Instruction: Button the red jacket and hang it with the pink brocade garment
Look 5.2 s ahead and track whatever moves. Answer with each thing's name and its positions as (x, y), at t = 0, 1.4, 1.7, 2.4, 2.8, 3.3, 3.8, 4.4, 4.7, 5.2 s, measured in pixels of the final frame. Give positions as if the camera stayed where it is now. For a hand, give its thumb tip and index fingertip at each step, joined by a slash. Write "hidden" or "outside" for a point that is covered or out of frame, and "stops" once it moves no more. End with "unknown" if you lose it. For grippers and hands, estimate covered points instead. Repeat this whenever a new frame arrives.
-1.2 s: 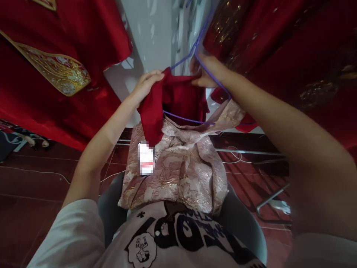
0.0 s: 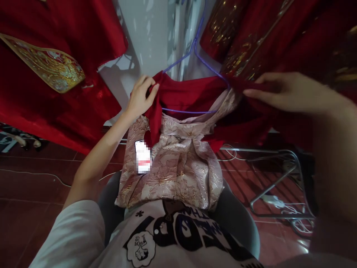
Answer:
left hand: (160, 88)/(156, 90) (184, 98)/(184, 97) (179, 109)/(181, 99) (180, 114)/(182, 111) (181, 112)/(182, 111) (182, 112)/(184, 113) (169, 110)/(174, 114) (165, 123)/(170, 118) stops
right hand: (241, 96)/(249, 96) (188, 98)/(188, 101) (183, 104)/(185, 97) (186, 107)/(188, 104) (185, 109)/(190, 105) (185, 111)/(189, 102) (198, 127)/(201, 112) (211, 113)/(222, 100) (180, 124)/(181, 117) (167, 125)/(171, 116)

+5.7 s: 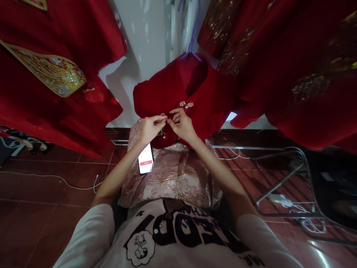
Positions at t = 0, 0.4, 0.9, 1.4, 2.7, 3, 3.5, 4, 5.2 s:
left hand: (165, 121)/(168, 118) (164, 123)/(167, 120) (163, 140)/(164, 136) (166, 142)/(169, 138) (165, 139)/(166, 139) (157, 134)/(160, 131) (167, 140)/(168, 137) stops
right hand: (168, 120)/(171, 114) (169, 120)/(170, 114) (181, 133)/(179, 133) (180, 141)/(183, 137) (169, 137)/(171, 135) (179, 126)/(179, 126) (182, 124)/(182, 125) (176, 139)/(175, 137) (171, 140)/(173, 138)

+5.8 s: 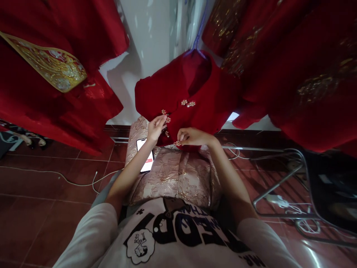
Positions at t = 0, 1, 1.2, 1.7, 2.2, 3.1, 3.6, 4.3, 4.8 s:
red jacket: (186, 98) (196, 96) (201, 95) (189, 95) (190, 81) (151, 129) stops
pink brocade garment: (174, 173) (174, 173) (174, 173) (174, 173) (174, 173) (175, 157) stops
purple clothes hanger: (195, 50) (195, 50) (195, 50) (195, 50) (195, 50) (195, 62) (194, 62) (190, 62) (190, 62)
left hand: (166, 116)/(166, 116) (192, 103)/(194, 100) (190, 101)/(194, 101) (170, 103)/(168, 107) unknown
right hand: (179, 145)/(179, 141) (183, 143)/(183, 140) (186, 127)/(188, 126) (186, 89)/(200, 83) (217, 87)/(227, 81) (232, 90)/(229, 87) (236, 88)/(230, 86) (228, 117)/(229, 116) (224, 108)/(223, 106)

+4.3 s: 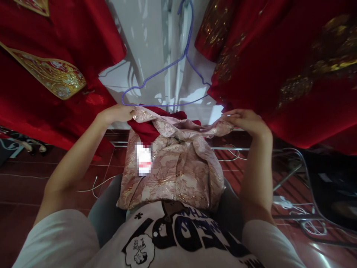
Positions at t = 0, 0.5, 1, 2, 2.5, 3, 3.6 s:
left hand: (137, 114)/(135, 117) (166, 118)/(167, 118) (170, 120)/(167, 125) (173, 110)/(175, 113) (127, 100)/(127, 102) (126, 79)/(129, 87) (132, 92)/(129, 93)
right hand: (222, 119)/(223, 118) (217, 110)/(216, 109) unknown

